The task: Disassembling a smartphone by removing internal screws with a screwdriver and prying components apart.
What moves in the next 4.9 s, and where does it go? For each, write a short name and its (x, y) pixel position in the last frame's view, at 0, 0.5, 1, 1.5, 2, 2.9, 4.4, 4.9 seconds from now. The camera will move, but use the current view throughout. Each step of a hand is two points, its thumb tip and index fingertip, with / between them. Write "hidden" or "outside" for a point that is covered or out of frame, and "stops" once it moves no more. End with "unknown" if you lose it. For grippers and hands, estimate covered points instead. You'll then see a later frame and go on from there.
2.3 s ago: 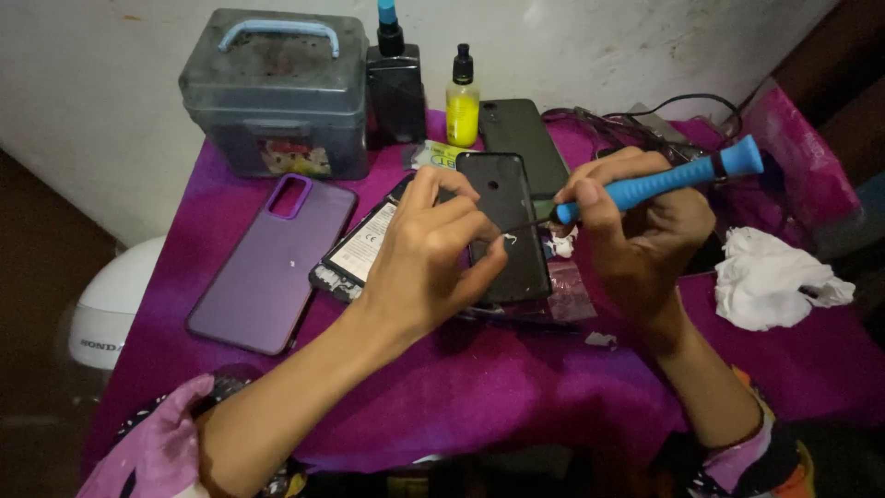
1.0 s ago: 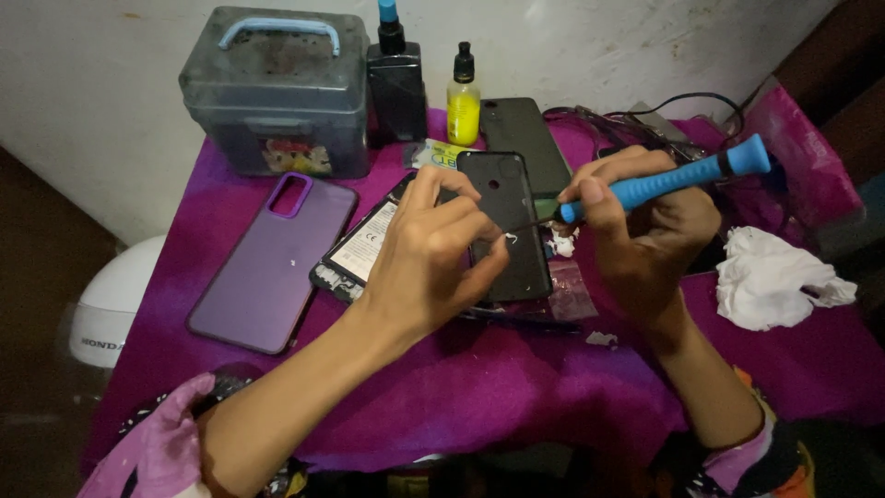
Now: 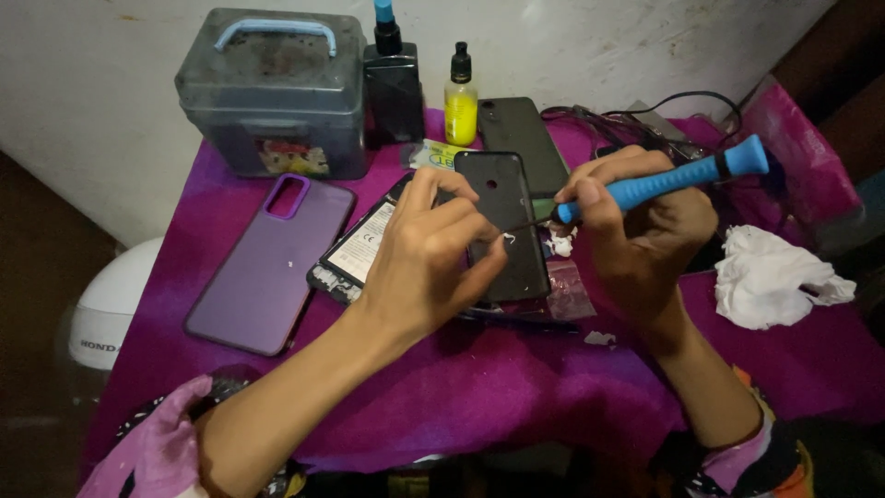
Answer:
blue precision screwdriver: (646, 187) (644, 192) (663, 180) (633, 168) (663, 195) (652, 222) (680, 184) (668, 175)
opened smartphone with exposed battery: (361, 246) (361, 246) (361, 246) (361, 246) (361, 246) (361, 246) (399, 242) (375, 252)
left hand: (503, 235)/(485, 247) (501, 237)/(486, 248) (506, 233)/(486, 237) (497, 225)/(489, 222) (494, 231)/(484, 224) (495, 236)/(483, 230) (430, 232)/(380, 219) (414, 235)/(388, 189)
right hand: (585, 171)/(584, 192) (582, 177)/(581, 195) (602, 167)/(589, 181) (549, 203)/(578, 178) (589, 211)/(587, 196) (561, 239)/(582, 219) (586, 189)/(609, 184) (582, 182)/(598, 173)

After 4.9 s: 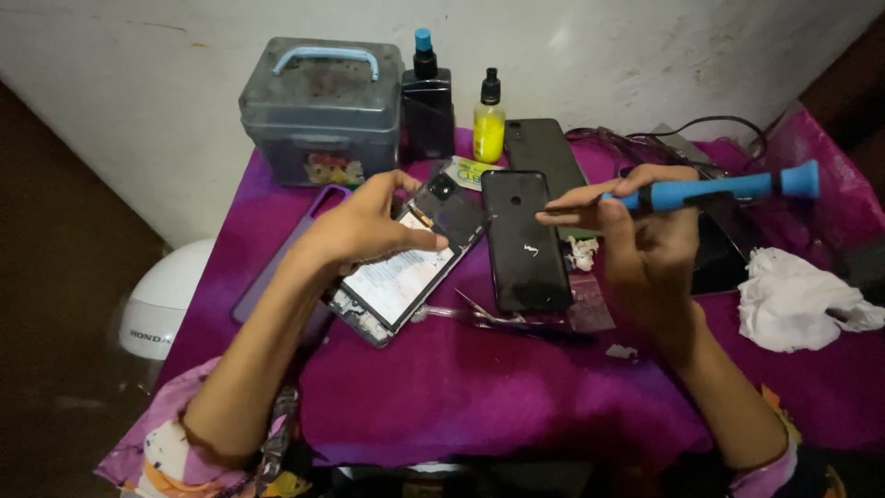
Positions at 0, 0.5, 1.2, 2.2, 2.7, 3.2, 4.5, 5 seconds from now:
blue precision screwdriver: (687, 194) (680, 213) (652, 233) (634, 243) (635, 237) (629, 239) (606, 248) (607, 263)
opened smartphone with exposed battery: (409, 257) (447, 246) (461, 249) (457, 249) (452, 251) (449, 251) stops
left hand: (444, 245)/(421, 201) (477, 222)/(477, 175) (495, 223)/(494, 178) (496, 220)/(491, 162) (494, 221)/(491, 165) (492, 222)/(492, 173) (502, 248)/(468, 176) (501, 244)/(466, 160)
right hand: (606, 198)/(621, 190) (598, 220)/(610, 220) (567, 242)/(582, 229) (553, 249)/(563, 229) (556, 245)/(566, 226) (550, 250)/(570, 227) (547, 259)/(592, 231) (560, 278)/(590, 239)

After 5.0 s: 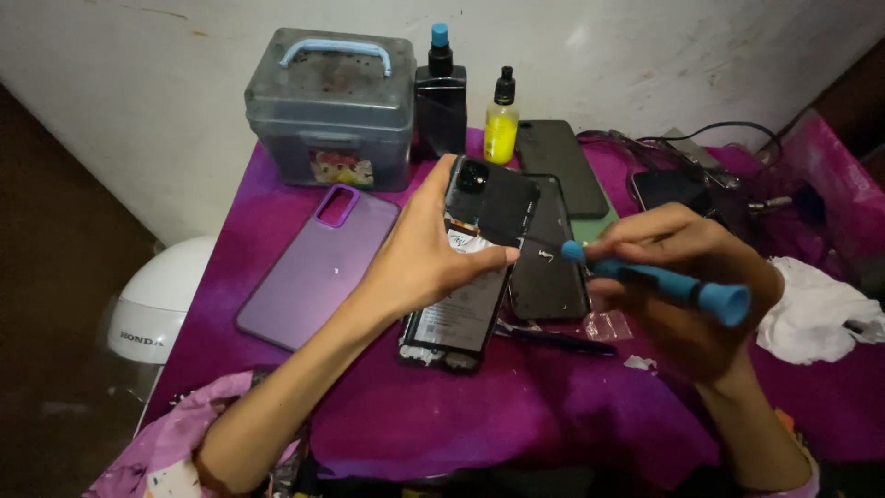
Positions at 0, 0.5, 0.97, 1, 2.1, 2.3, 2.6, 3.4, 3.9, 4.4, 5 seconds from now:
blue precision screwdriver: (640, 277) (647, 303) (632, 270) (633, 266) (541, 221) (529, 205) (543, 219) (551, 219) (553, 221) (557, 223) (552, 231)
opened smartphone with exposed battery: (469, 266) (469, 264) (463, 261) (461, 260) (420, 207) (419, 209) (423, 214) (432, 220) (434, 222) (441, 217) (446, 218)
left hand: (521, 251)/(484, 163) (521, 254)/(497, 184) (512, 244)/(484, 175) (510, 244)/(483, 177) (444, 181)/(416, 114) (449, 181)/(414, 108) (450, 185)/(421, 113) (457, 195)/(437, 132) (462, 199)/(439, 131) (463, 203)/(447, 131) (467, 217)/(465, 151)
right hand: (587, 291)/(623, 251) (599, 319)/(632, 288) (584, 284)/(645, 254) (580, 283)/(645, 249) (520, 234)/(583, 234) (564, 212)/(544, 192) (530, 235)/(571, 216) (553, 222)/(576, 216) (551, 215)/(574, 204) (553, 214)/(608, 255) (557, 229)/(601, 251)

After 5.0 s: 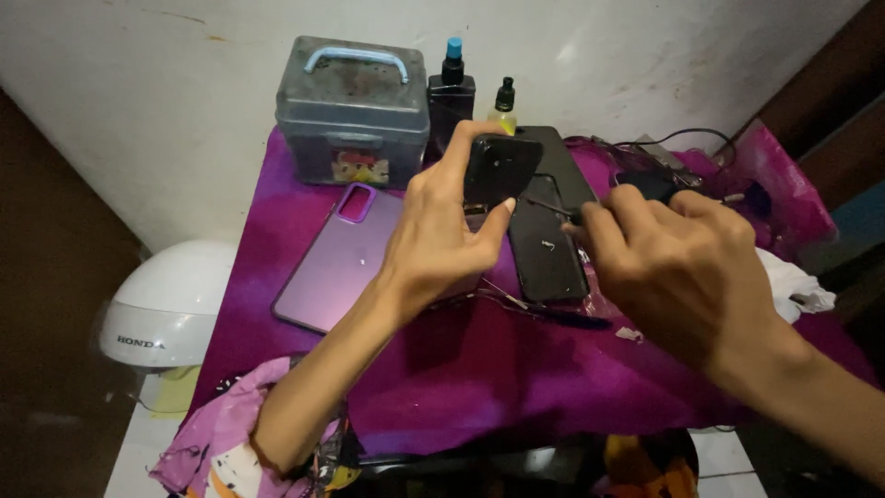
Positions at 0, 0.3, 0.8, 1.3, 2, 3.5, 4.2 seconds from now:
blue precision screwdriver: (573, 216) (582, 217) (573, 215) (575, 217) (613, 232) (683, 234) (680, 236)
opened smartphone with exposed battery: (485, 205) (491, 203) (487, 204) (492, 206) (487, 219) (494, 240) (496, 239)
left hand: (503, 204)/(504, 146) (508, 206)/(508, 148) (505, 205)/(503, 144) (507, 208)/(511, 151) (516, 199)/(504, 140) (533, 218)/(517, 163) (536, 218)/(522, 165)
right hand: (578, 214)/(615, 232) (570, 224)/(618, 238) (582, 214)/(599, 211) (565, 224)/(600, 226) (584, 247)/(588, 189) (606, 237)/(592, 222) (602, 237)/(589, 220)

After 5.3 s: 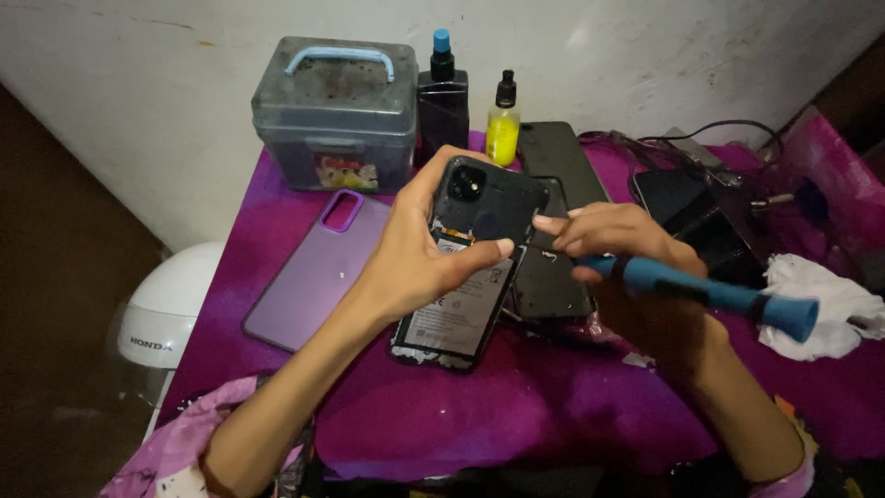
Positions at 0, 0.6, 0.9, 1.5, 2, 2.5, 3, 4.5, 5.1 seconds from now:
blue precision screwdriver: (671, 284) (630, 321) (660, 273) (649, 270) (646, 270) (587, 220) (568, 230) (658, 169) (658, 171)
opened smartphone with exposed battery: (467, 264) (465, 264) (468, 264) (463, 263) (463, 263) (447, 269) (441, 270) (431, 291) (431, 291)
left hand: (513, 243)/(498, 180) (510, 238)/(494, 180) (513, 240)/(493, 178) (505, 221)/(486, 180) (511, 248)/(485, 178) (493, 237)/(469, 191) (483, 243)/(439, 179) (544, 277)/(532, 246) (556, 280)/(537, 270)
right hand: (570, 272)/(570, 255) (533, 277)/(557, 260) (548, 258)/(571, 247) (557, 260)/(565, 251) (544, 261)/(564, 248) (546, 267)/(557, 264) (534, 274)/(539, 270) (594, 196)/(592, 212) (596, 194)/(593, 215)

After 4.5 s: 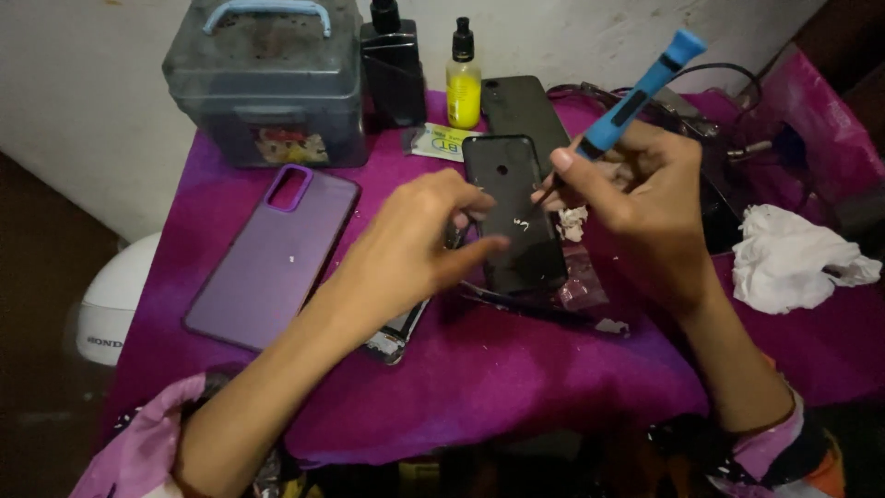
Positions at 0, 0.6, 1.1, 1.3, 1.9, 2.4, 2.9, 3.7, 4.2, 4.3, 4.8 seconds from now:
blue precision screwdriver: (618, 118) (618, 120) (616, 121) (617, 121) (632, 115) (635, 113) (638, 113) (644, 110) (652, 101) stops
left hand: (505, 245)/(492, 213) (519, 248)/(499, 239) (515, 236)/(505, 232) (512, 234)/(505, 233) (480, 235)/(474, 239) (465, 228)/(480, 232) (459, 227)/(471, 222) (499, 197)/(514, 213) (525, 233)/(533, 234) (526, 227)/(533, 230) (528, 221)/(533, 231)
right hand: (551, 154)/(550, 172) (552, 150)/(551, 175) (550, 152)/(551, 176) (553, 153)/(554, 174) (561, 146)/(560, 165) (559, 149)/(563, 171) (564, 149)/(566, 165) (569, 145)/(567, 167) (587, 131)/(578, 157) stops

